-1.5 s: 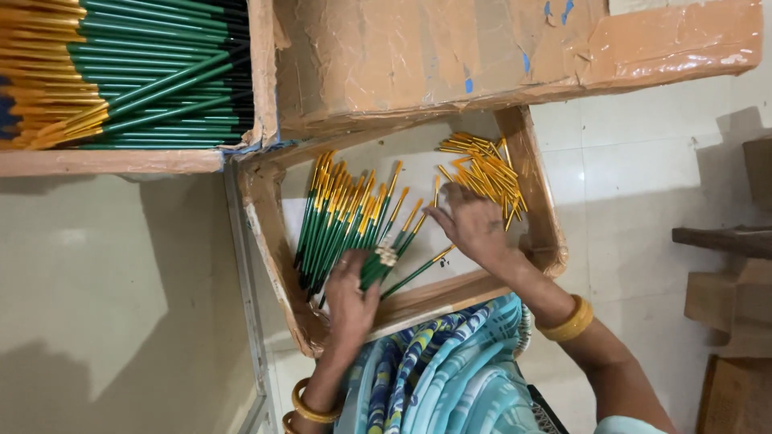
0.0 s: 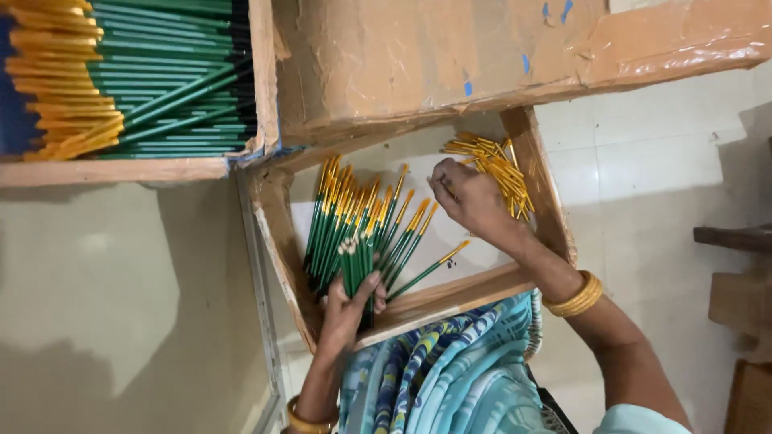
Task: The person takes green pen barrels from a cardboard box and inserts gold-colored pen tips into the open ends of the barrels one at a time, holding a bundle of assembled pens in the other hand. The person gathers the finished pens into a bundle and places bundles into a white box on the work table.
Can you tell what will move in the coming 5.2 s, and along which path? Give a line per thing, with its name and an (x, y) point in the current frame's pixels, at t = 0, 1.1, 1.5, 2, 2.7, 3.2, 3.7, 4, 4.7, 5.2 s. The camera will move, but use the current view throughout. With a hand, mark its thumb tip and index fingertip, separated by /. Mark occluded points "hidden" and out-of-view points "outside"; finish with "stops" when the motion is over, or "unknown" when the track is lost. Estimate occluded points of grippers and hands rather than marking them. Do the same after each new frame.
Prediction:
first bundle of green barrels: (357, 272) (364, 263) (378, 264) (397, 263) (351, 269) (372, 260) (380, 273) (362, 270) (377, 258) (371, 256)
gold tip: hidden (484, 228) (472, 209) (455, 215) hidden hidden hidden hidden hidden hidden
gold tip: hidden hidden hidden hidden hidden (436, 206) (419, 217) hidden hidden hidden
left hand: (376, 277)/(378, 269) (372, 272)/(371, 259) (400, 264)/(402, 246) (423, 267)/(425, 252) (363, 277)/(367, 268) (391, 266)/(400, 252) (384, 274)/(380, 258) (375, 275)/(383, 266) (393, 261)/(400, 247) (398, 261)/(405, 251)
right hand: (437, 187)/(440, 182) (482, 235)/(485, 227) (467, 212)/(467, 208) (453, 212)/(452, 217) (447, 160)/(442, 148) (435, 204)/(431, 207) (430, 202)/(424, 200) (466, 158)/(465, 161) (433, 199)/(429, 201) (425, 216)/(425, 217)

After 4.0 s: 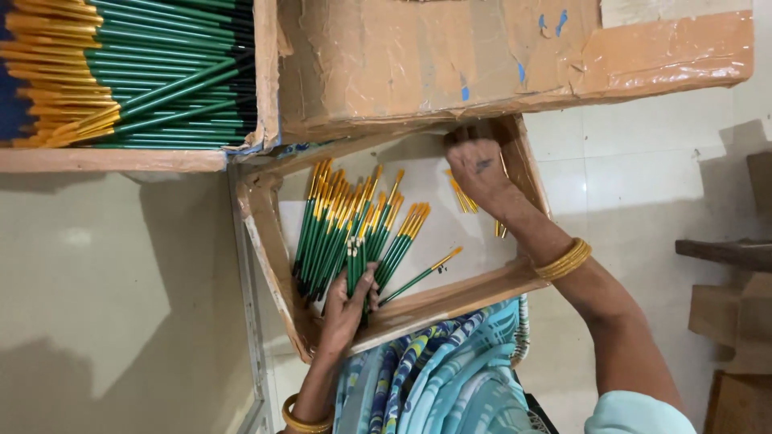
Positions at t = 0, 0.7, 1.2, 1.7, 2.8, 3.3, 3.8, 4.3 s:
first bundle of green barrels: (356, 268) (372, 257) (367, 254) (346, 267) (353, 267) (366, 256) (376, 262) (358, 262)
gold tip: hidden hidden hidden hidden hidden (428, 197) (416, 214) hidden
left hand: (369, 273)/(377, 264) (389, 260)/(396, 246) (394, 261)/(401, 251) (361, 271)/(362, 261) (364, 275)/(361, 259) (385, 261)/(395, 245) (388, 263)/(386, 249) (367, 269)/(371, 253)
right hand: (464, 160)/(463, 163) (432, 200)/(427, 201) (423, 216)/(422, 217) (466, 150)/(466, 143) (456, 169)/(457, 154) (429, 196)/(425, 196) (420, 210)/(418, 208) (460, 154)/(453, 138)

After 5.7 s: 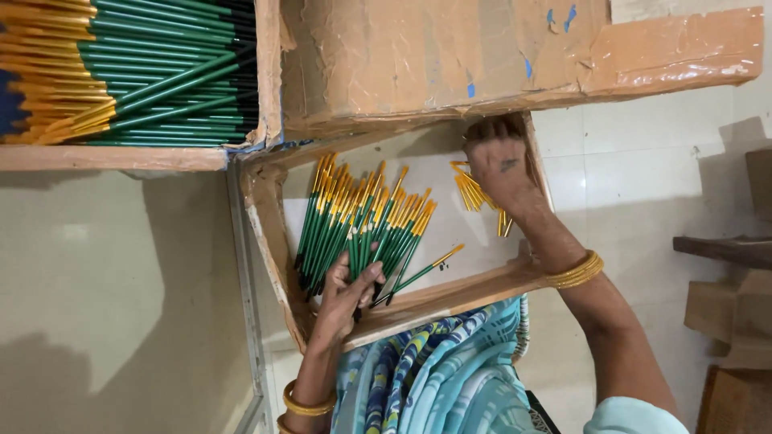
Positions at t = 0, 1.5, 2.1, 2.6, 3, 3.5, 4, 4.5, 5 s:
first bundle of green barrels: (359, 258) (355, 272) (382, 261) (379, 261) (369, 265) (377, 257) (384, 263) (358, 260) (379, 257)
gold tip: hidden hidden hidden hidden hidden (436, 192) (422, 220) hidden hidden
left hand: (377, 266)/(376, 246) (365, 279)/(370, 271) (394, 262)/(406, 245) (401, 263)/(409, 249) (382, 269)/(385, 251) (386, 267)/(395, 244) (402, 265)/(404, 247) (366, 272)/(367, 254) (384, 260)/(394, 244)
right hand: (477, 147)/(478, 139) (475, 171)/(469, 156) (449, 188)/(446, 190) (442, 202)/(442, 204) (455, 175)/(456, 159) (437, 197)/(434, 194) (419, 222)/(418, 225) (470, 183)/(464, 167) (455, 171)/(459, 167)

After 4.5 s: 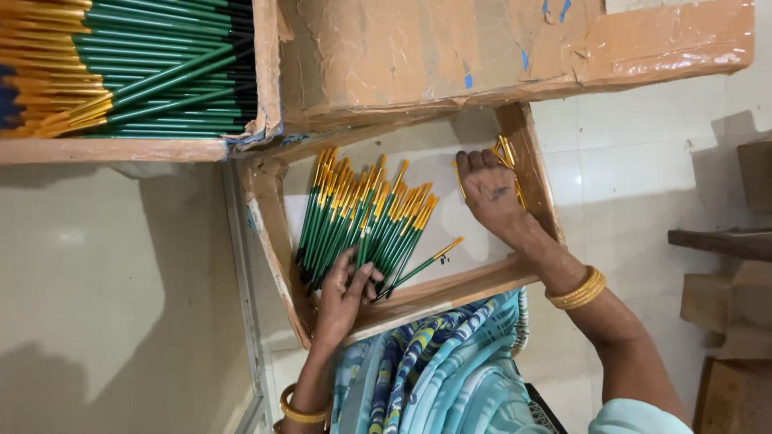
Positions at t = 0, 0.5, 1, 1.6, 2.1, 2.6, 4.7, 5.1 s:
first bundle of green barrels: (361, 256) (382, 252) (389, 247) (363, 265) (373, 279) (405, 263) hidden hidden
gold tip: hidden (459, 166) (437, 207) hidden hidden hidden hidden hidden
shallow taped cardboard tray: (404, 222) (404, 222) (404, 222) (404, 222) (404, 222) (404, 222) (390, 209) (386, 214)
left hand: (369, 268)/(369, 250) (387, 254)/(397, 239) (412, 253)/(416, 240) (368, 276)/(368, 262) (376, 268)/(380, 251) (394, 262)/(409, 256) unknown
right hand: (471, 179)/(465, 164) (457, 167)/(461, 162) (439, 201)/(440, 205) (460, 190)/(461, 184) (436, 202)/(436, 197) (440, 208)/(436, 211) (432, 256)/(431, 244) (429, 252)/(426, 239)

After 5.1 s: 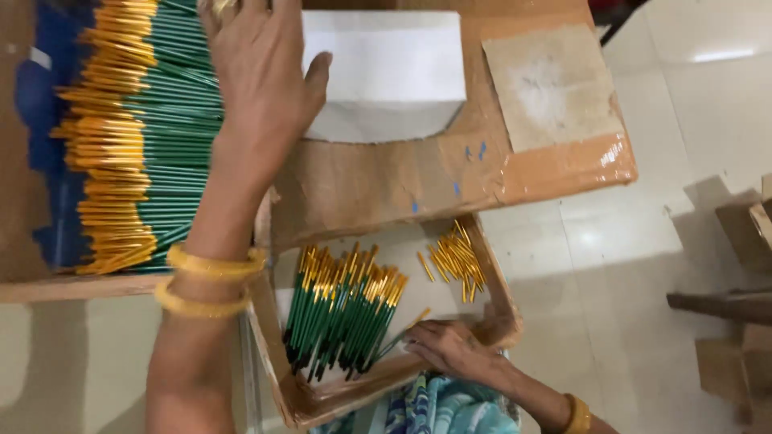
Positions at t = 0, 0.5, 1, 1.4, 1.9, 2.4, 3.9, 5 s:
second bundle of green barrels: hidden hidden hidden outside outside (462, 92) (481, 143) (406, 314)
left hand: (312, 47)/outside outside (279, 3)/outside (292, 2)/outside outside (336, 64)/(322, 28) (497, 165)/(474, 119) (386, 317)/(420, 320)
right hand: (413, 349)/(409, 338) (435, 145)/(424, 134) outside outside outside (432, 79)/(442, 54) (471, 144)/(481, 130) (415, 386)/(422, 375)

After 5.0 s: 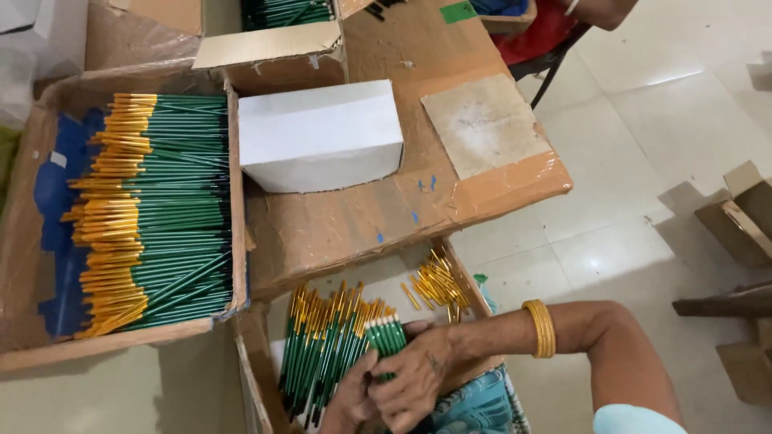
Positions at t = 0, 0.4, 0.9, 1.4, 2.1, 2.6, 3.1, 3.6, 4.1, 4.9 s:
second bundle of green barrels: (388, 344) (377, 388) (398, 393) (399, 387) (366, 383) (381, 389) (378, 401) (371, 396) (366, 399) (363, 389)
small bunch of green barrels: hidden hidden hidden hidden (415, 394) (409, 367) (410, 375) (420, 366) (420, 368) (410, 371)
left hand: (373, 352)/(406, 354) (393, 379)/(394, 368) (399, 404)/(398, 390) (407, 395)/(402, 381) (382, 378)/(379, 371) (400, 404)/(396, 383) (396, 409)/(393, 387) (390, 405)/(390, 362) (385, 409)/(388, 365) (382, 393)/(382, 352)
right hand: (395, 409)/(401, 398) (432, 402)/(399, 399) (417, 387)/(408, 374) (408, 381)/(402, 375) (411, 396)/(388, 390) (389, 389)/(391, 373) (399, 390)/(392, 372) (403, 376)/(401, 379) (407, 386)/(410, 373) (390, 378)/(388, 377)

